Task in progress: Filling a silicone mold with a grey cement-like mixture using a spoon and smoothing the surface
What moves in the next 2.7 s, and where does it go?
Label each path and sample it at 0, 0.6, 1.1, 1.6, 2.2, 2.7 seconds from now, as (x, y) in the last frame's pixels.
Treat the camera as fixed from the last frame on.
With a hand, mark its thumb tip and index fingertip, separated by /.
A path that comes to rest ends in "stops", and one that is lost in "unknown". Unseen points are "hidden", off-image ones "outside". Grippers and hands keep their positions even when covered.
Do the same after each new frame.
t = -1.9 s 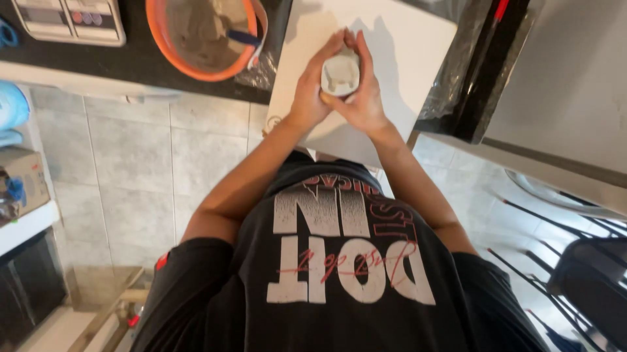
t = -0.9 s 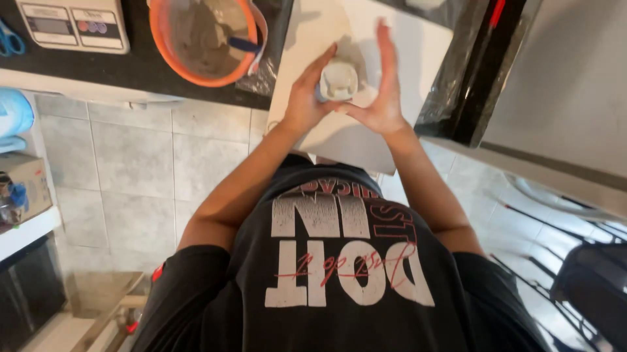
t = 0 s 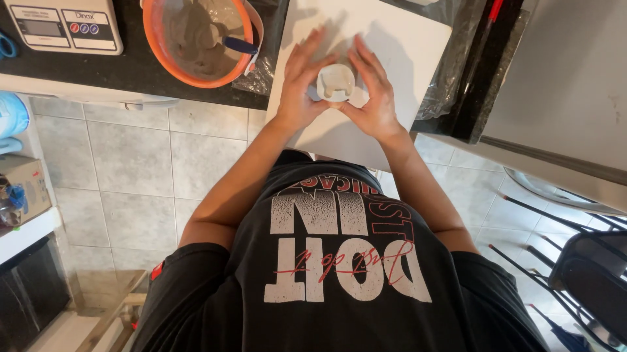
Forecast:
white silicone mold: (335, 83) (335, 78) (335, 79) (332, 77) (349, 66) (433, 206)
left hand: (346, 102)/(337, 56) (347, 98)/(317, 37) (332, 96)/(324, 49) (340, 87)/(320, 52) (361, 82)/(365, 33) (482, 251)/(526, 162)
right hand: (328, 104)/(352, 50) (333, 95)/(383, 42) (332, 94)/(364, 51) (333, 91)/(345, 45) (369, 98)/(358, 46) (417, 222)/(452, 189)

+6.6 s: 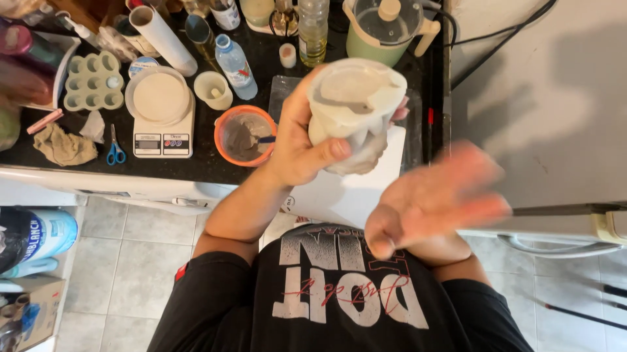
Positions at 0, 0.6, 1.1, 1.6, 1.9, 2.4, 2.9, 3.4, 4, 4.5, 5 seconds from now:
white silicone mold: (355, 110) (363, 119) (368, 130) (370, 122) (366, 129) (371, 129) (375, 130) (364, 108) (366, 112) (366, 119) (363, 126)
left hand: (346, 146)/(362, 71) (350, 163)/(358, 79) (357, 175)/(366, 86) (356, 181)/(365, 87) (351, 172)/(367, 83) (355, 178)/(375, 88) (357, 183)/(380, 95) (359, 163)/(352, 72) (350, 173)/(355, 77) (357, 180)/(362, 80) (343, 178)/(373, 84)
right hand: (369, 234)/(461, 176) (363, 248)/(468, 192) (377, 230)/(458, 205) (348, 220)/(377, 153) (367, 191)/(388, 173) (384, 169)/(378, 170) (380, 171)/(372, 171) (373, 157)/(391, 141) (383, 147)/(399, 133) (385, 137)/(403, 140) (393, 132)/(403, 131)

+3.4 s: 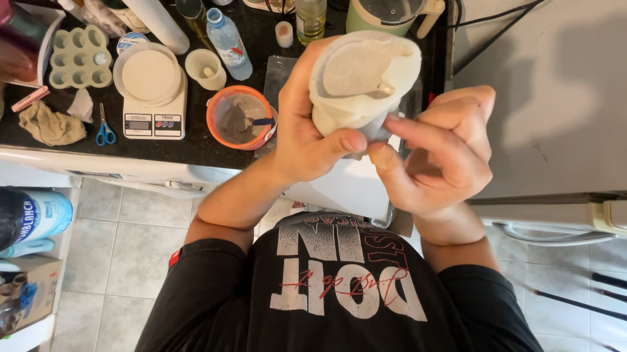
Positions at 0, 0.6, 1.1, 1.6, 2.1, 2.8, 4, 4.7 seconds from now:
white silicone mold: (362, 86) (364, 91) (364, 99) (361, 106) (351, 75) (346, 76) (394, 74) (396, 77)
left hand: (355, 147)/(350, 46) (347, 157)/(353, 52) (353, 165)/(360, 55) (338, 163)/(372, 60) (345, 130)/(342, 31) (349, 118)/(324, 24) (366, 140)/(345, 52) (362, 131)/(365, 123)
right hand: (372, 140)/(391, 123) (382, 130)/(399, 115) (384, 118)/(403, 121) (393, 113)/(404, 112) (356, 151)/(388, 83) (381, 120)/(394, 105) (371, 144)/(403, 71) (363, 138)/(399, 95)

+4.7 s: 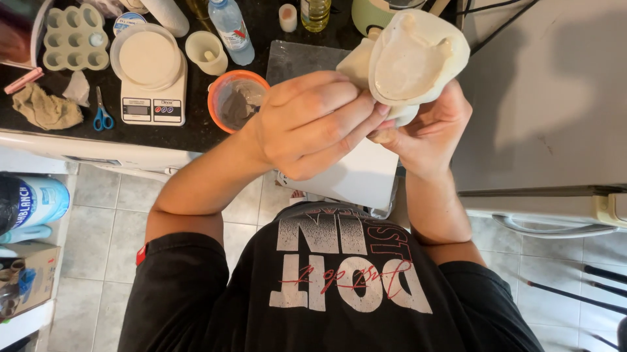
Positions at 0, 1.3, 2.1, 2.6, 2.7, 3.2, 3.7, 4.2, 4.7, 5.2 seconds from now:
white silicone mold: (411, 64) (340, 124) (334, 123) (336, 122) (334, 121) (331, 123) (339, 128) (340, 129) (337, 125) (336, 132)
left hand: (380, 117)/(383, 109) (336, 138)/(328, 112) (337, 154)/(324, 129) (342, 136)/(328, 108) (342, 135)/(327, 107) (338, 139)/(322, 114) (339, 139)/(330, 111) (340, 137)/(329, 114) (338, 137)/(328, 114) (334, 136)/(324, 114)
right hand: (374, 126)/(412, 83) (325, 143)/(344, 110) (348, 133)/(334, 103) (329, 138)/(347, 111) (329, 135)/(348, 108) (325, 138)/(342, 106) (333, 145)/(355, 112) (334, 142)/(357, 106) (333, 141)/(355, 105) (331, 142)/(353, 104)

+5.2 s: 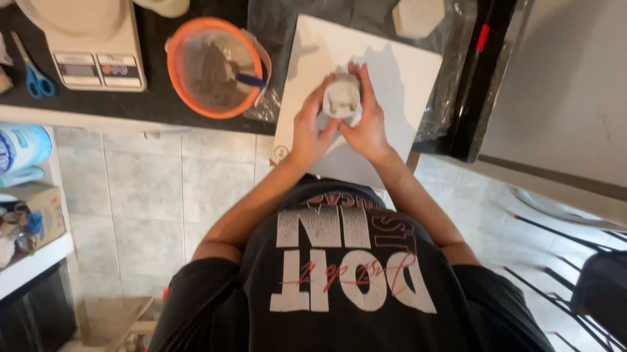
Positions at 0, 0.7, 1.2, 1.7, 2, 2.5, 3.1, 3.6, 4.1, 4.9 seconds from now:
right hand: (334, 106)/(366, 58) (336, 109)/(352, 64) (330, 105)/(353, 69) (337, 112)/(357, 67) (351, 116)/(360, 64) (345, 108)/(371, 64) (348, 116)/(381, 64) (335, 111)/(370, 63) (334, 104)/(358, 63) (336, 103)/(359, 66)

